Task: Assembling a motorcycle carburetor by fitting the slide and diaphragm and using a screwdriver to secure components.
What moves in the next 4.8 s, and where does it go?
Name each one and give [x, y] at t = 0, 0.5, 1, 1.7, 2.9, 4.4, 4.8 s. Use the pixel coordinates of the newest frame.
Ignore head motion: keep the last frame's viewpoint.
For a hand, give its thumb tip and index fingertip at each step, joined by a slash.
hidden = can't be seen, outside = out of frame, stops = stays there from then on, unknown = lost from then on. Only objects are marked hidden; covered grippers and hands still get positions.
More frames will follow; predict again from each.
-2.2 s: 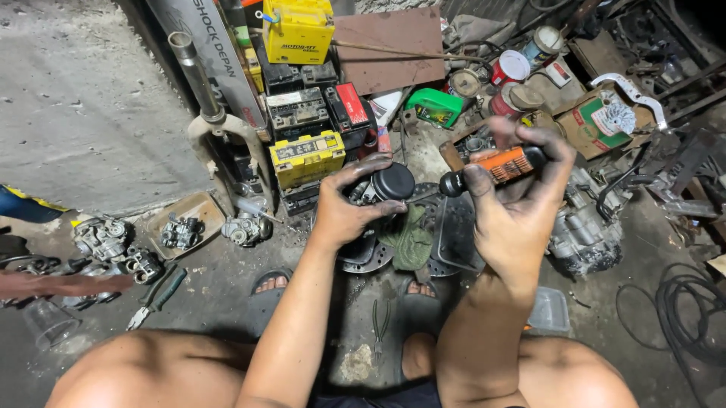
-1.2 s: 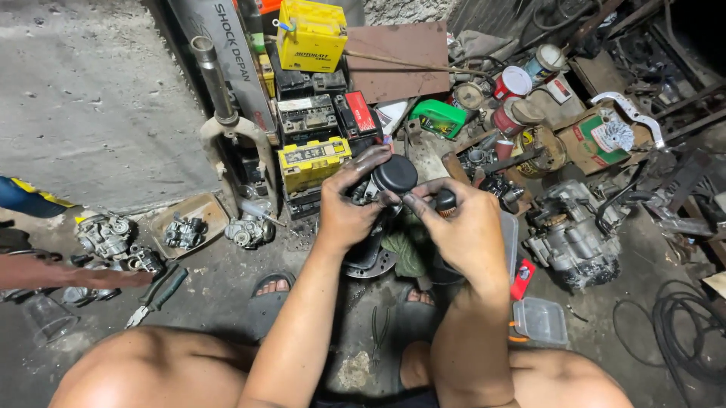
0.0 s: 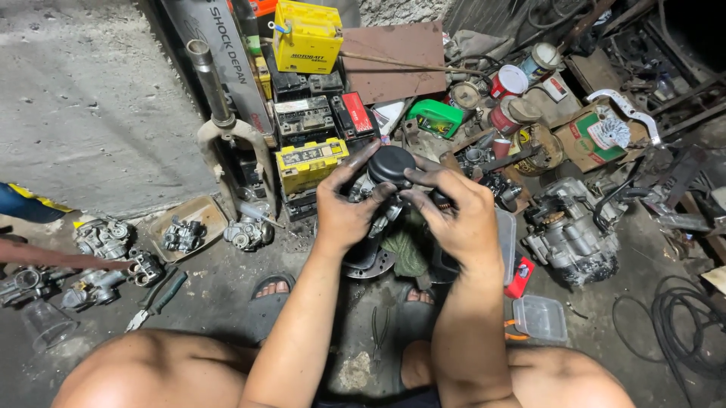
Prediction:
silver carburetor body: [372, 195] [375, 194] [376, 195] [366, 191] [394, 202] [416, 236] [418, 235]
orange and black screwdriver: [442, 199] [459, 196] [467, 193] [470, 192] hidden [488, 253] [480, 243]
round black carburetor cap: [392, 164] [409, 156] [417, 152] [430, 190] hidden hidden hidden
metal coil spring: hidden hidden hidden [382, 157] [411, 193] [439, 243] [440, 238]
left hand: [399, 188]/[378, 146] [396, 184]/[380, 152] [397, 183]/[393, 175] [382, 173]/[372, 157] [416, 233]/[403, 174] [417, 295]/[428, 180] [428, 284]/[439, 199]
right hand: [407, 190]/[413, 183] [425, 174]/[432, 168] [438, 168]/[446, 161] [446, 192]/[449, 191] [418, 231]/[420, 225] [442, 263]/[437, 234] [433, 256]/[440, 230]

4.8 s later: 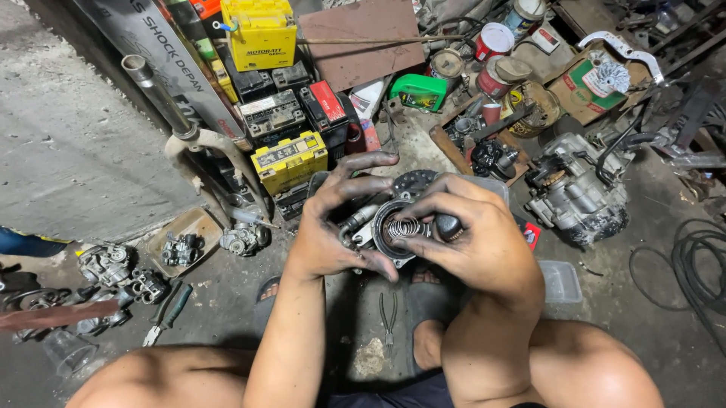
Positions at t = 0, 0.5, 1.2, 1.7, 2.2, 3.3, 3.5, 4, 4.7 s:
silver carburetor body: [377, 229] [373, 225] [369, 227] [371, 234] [370, 236] [356, 225] [338, 206] [324, 203] [326, 201]
orange and black screwdriver: [446, 228] [453, 209] [450, 213] [446, 215] [440, 207] [492, 162] [474, 154] hidden hidden
metal coil spring: [404, 228] [399, 208] [389, 213] [385, 211] [380, 203] hidden hidden hidden hidden
left hand: [396, 279]/[393, 189] [393, 255]/[395, 197] [389, 246]/[390, 192] [381, 238]/[391, 197] [363, 206]/[386, 180] [348, 189]/[368, 157] [297, 158]/[333, 141] [272, 155]/[307, 160] [276, 157]/[309, 160]
right hand: [400, 248]/[402, 220] [403, 229]/[407, 183] [409, 216]/[405, 201] [403, 217]/[400, 201] [396, 189]/[389, 189] [452, 129]/[461, 112] [441, 146]/[442, 136] [392, 203]/[396, 194] [380, 200]/[382, 193]

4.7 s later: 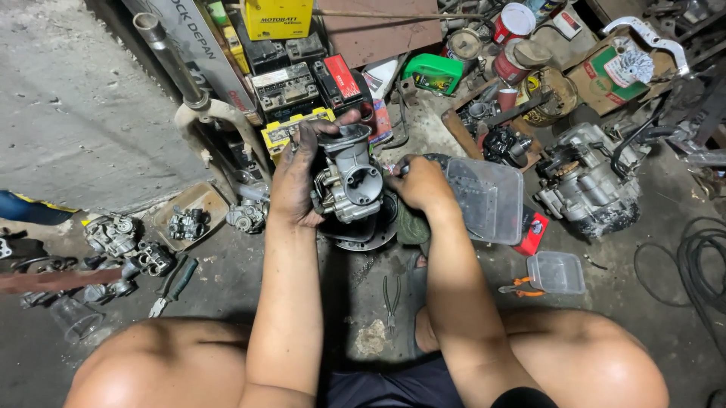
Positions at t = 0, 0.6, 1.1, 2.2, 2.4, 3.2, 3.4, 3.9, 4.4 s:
silver carburetor body: [349, 176] [372, 193] [378, 197] [385, 221] [385, 220] [386, 212] [389, 216] [389, 214] [379, 214]
orange and black screwdriver: hidden [416, 180] [414, 183] [456, 186] [455, 184] [453, 178] [455, 178] [455, 180] [471, 159]
left hand: [302, 126]/[334, 132] [346, 143]/[365, 143] [365, 147]/[375, 149] [378, 164]/[405, 161] [376, 166]/[404, 163] [373, 151]/[401, 154] [380, 157]/[408, 159] [376, 154]/[405, 156] [358, 209]/[380, 150]
right hand: [396, 181]/[399, 175] [397, 207]/[390, 144] [401, 205]/[399, 160] [413, 189]/[420, 195] [416, 186]/[426, 191] [411, 182]/[411, 179] [417, 185]/[417, 187] [417, 182]/[419, 188] [438, 163]/[436, 121]

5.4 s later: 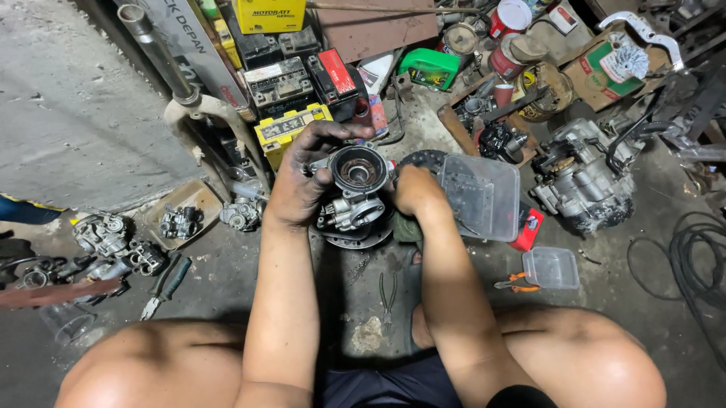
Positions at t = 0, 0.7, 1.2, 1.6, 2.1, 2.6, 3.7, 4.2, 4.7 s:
silver carburetor body: [354, 190] [355, 190] [355, 189] [354, 190] [360, 201] [370, 211] [377, 215] stops
orange and black screwdriver: hidden hidden hidden hidden [474, 137] [484, 165] [451, 194] [444, 191] [458, 189]
metal coil spring: hidden hidden hidden hidden hidden [419, 157] [395, 188] [392, 188] [398, 190]
left hand: [324, 176]/[344, 134] [324, 173]/[345, 136] [327, 173]/[348, 136] [325, 171]/[346, 135] [334, 185]/[359, 139] [353, 205]/[379, 150] [369, 207]/[396, 168] [387, 206]/[395, 158] [387, 206]/[394, 192]
right hand: [403, 197]/[401, 188] [399, 196]/[404, 191] [391, 182]/[387, 174] [398, 175]/[393, 169] [455, 136]/[450, 130] [441, 150]/[437, 145] [410, 195]/[409, 173] [400, 199]/[404, 182] [414, 196]/[410, 177]

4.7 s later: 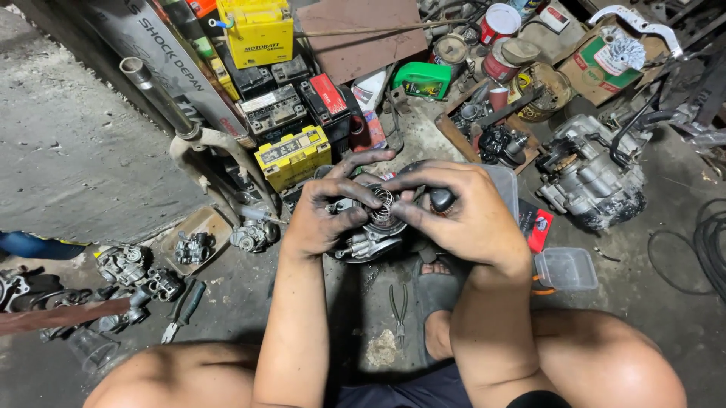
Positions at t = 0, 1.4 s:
orange and black screwdriver: [440, 199] [426, 211]
right hand: [398, 209]/[392, 191] [391, 217]/[392, 210]

